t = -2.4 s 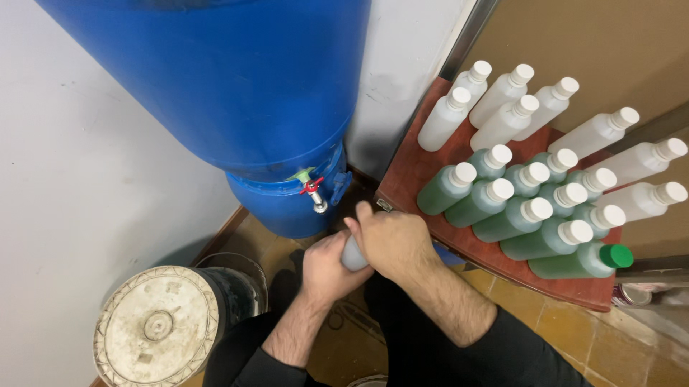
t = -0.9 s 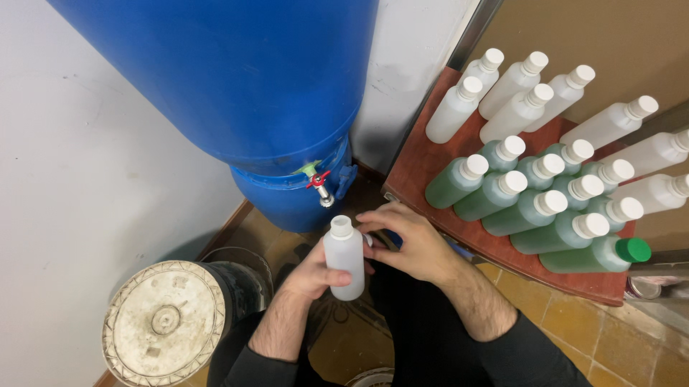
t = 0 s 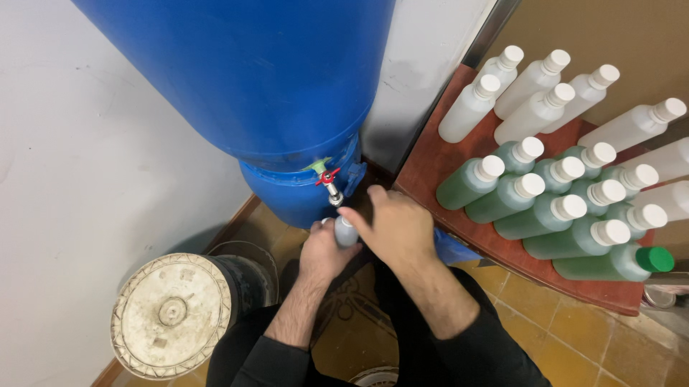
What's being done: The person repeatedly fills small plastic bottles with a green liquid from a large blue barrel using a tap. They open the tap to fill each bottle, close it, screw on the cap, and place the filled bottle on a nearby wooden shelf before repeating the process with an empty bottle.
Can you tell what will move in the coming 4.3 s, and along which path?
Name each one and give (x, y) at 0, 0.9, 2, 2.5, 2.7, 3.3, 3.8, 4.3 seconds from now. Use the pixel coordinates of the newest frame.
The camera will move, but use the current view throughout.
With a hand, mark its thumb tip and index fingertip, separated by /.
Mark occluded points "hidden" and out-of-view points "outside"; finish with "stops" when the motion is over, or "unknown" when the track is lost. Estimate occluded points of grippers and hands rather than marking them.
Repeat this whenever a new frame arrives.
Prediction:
translucent plastic bottle: (346, 230) (337, 224) (339, 213) (343, 214) stops
white screw cap: (326, 221) (319, 210) (319, 204) hidden hidden hidden hidden hidden
left hand: (362, 250)/(337, 226) (357, 231)/(332, 211) (359, 225)/(332, 206) (360, 229)/(336, 206) (358, 229)/(334, 206) (361, 233)/(342, 214) (360, 233)/(343, 214) (361, 229)/(339, 209)
right hand: (345, 211)/(370, 195) (305, 187)/(341, 198) (340, 197)/(363, 212) (377, 258)/(380, 256) (370, 262)/(375, 258) (378, 236)/(375, 226) stops

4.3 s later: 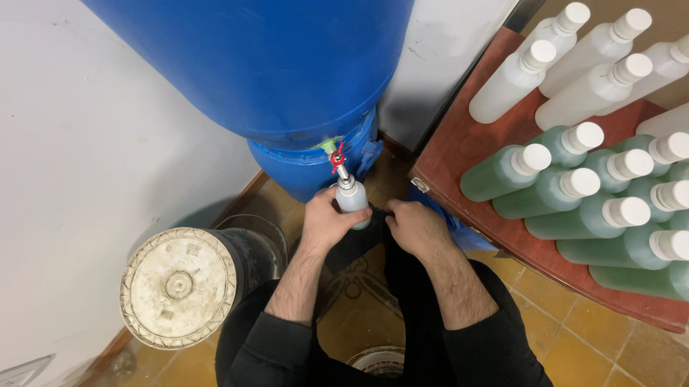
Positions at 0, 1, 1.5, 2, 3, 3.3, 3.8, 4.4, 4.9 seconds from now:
right hand: (388, 220)/(387, 212) (387, 221)/(384, 214) (387, 221)/(385, 214) (385, 222)/(384, 215) (385, 222)/(385, 214) (385, 223)/(385, 214) (385, 222)/(385, 215) (386, 223)/(384, 214) (365, 209)/(388, 215)

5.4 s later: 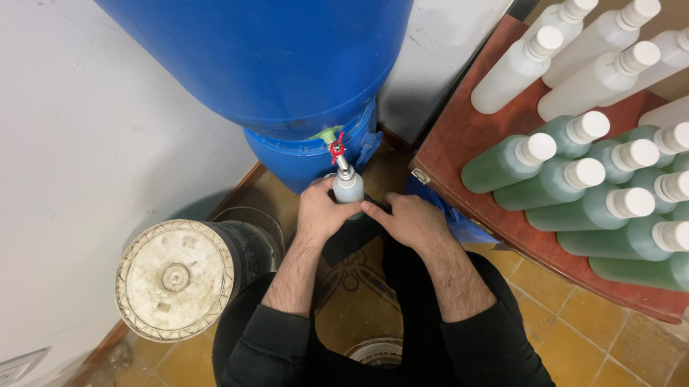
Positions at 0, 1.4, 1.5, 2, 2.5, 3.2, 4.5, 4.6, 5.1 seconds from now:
right hand: (362, 203)/(385, 209) (371, 214)/(386, 205) (371, 214)/(385, 205) (371, 234)/(387, 229) (370, 239)/(391, 242) (372, 240)/(391, 244) (337, 159)/(327, 136) stops

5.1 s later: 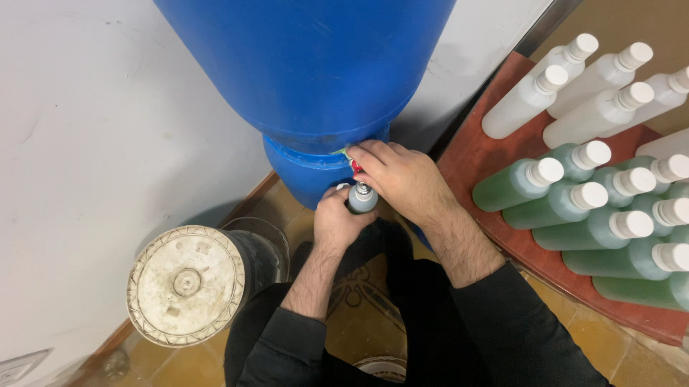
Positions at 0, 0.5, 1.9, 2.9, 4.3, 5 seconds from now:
translucent plastic bottle: (362, 200) (362, 199) (359, 200) (375, 230) (387, 251) (378, 236)
white screw cap: (342, 186) (342, 185) (341, 186) (365, 208) (377, 222) (387, 229)
left hand: (379, 216)/(359, 192) (378, 214)/(359, 189) (379, 215)/(359, 192) (385, 249)/(376, 218) (393, 272)/(392, 238) (395, 258)/(387, 221)
right hand: (355, 177)/(351, 151) (353, 178)/(353, 152) (347, 173)/(358, 151) (394, 211)/(392, 208) (374, 221)/(382, 205) (388, 241)/(387, 207)

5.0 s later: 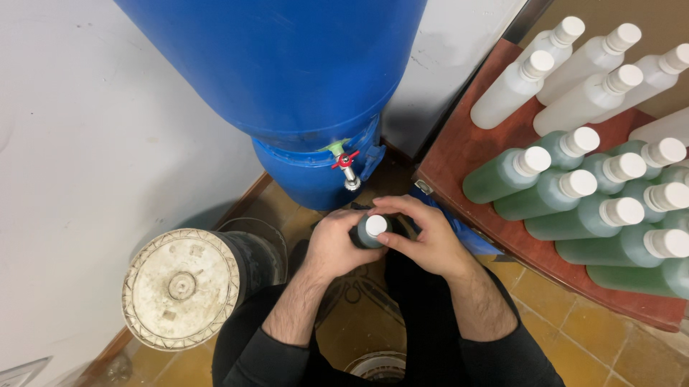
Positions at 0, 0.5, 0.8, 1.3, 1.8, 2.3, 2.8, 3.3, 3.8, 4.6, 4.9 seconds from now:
translucent plastic bottle: (369, 232) (366, 228) (365, 226) (364, 225) (367, 227) (368, 228) (369, 224) (383, 231) (661, 188) (645, 122) (621, 135)
white screw cap: (376, 226) (373, 222) (374, 219) (372, 218) (374, 221) (376, 220) (377, 217) (394, 224) outside outside (662, 114)
left hand: (387, 254)/(378, 217) (380, 250)/(372, 215) (382, 249)/(370, 214) (382, 246)/(369, 212) (385, 247)/(371, 214) (387, 247)/(371, 215) (379, 237)/(368, 210) (395, 243)/(383, 217) (396, 236)/(398, 234) (401, 256)/(397, 243) (397, 254)/(396, 247)
right hand: (378, 237)/(376, 203) (376, 230)/(372, 202) (374, 233)/(378, 194) (374, 235)/(381, 198) (369, 232)/(369, 202) (372, 233)/(374, 196) (369, 227)/(373, 201) (383, 238)/(386, 203) (655, 158)/outside (639, 106)/outside (608, 127)/(642, 89)

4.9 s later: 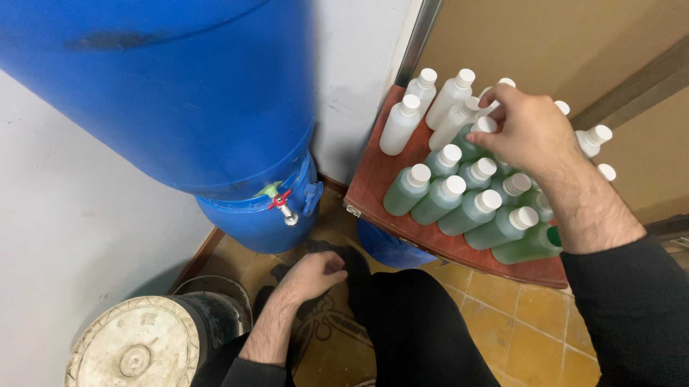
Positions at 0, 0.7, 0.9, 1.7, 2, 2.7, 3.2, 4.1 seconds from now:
white screw cap: (486, 126) (475, 135) stops
translucent plastic bottle: (451, 127) (451, 127) (451, 127) (467, 79) (354, 264) (337, 266) (339, 262) (316, 274)
white screw cap: (473, 104) (473, 104) (473, 104) (538, 38) (365, 225) (359, 240) (356, 249) (341, 255)
left hand: (345, 274)/(344, 269) (343, 272)/(342, 269) (344, 273)/(342, 273) (347, 268)/(339, 261) (326, 262)/(341, 242) (355, 288)/(348, 248) (349, 285)/(346, 244) (325, 313)/(337, 268)
right hand: (470, 138)/(484, 109) (467, 132)/(477, 117) (477, 100)/(487, 84) (516, 39)/(554, 16) (361, 229)/(354, 203) (340, 245)/(334, 224) (368, 266)/(338, 231) (339, 266)/(336, 239)

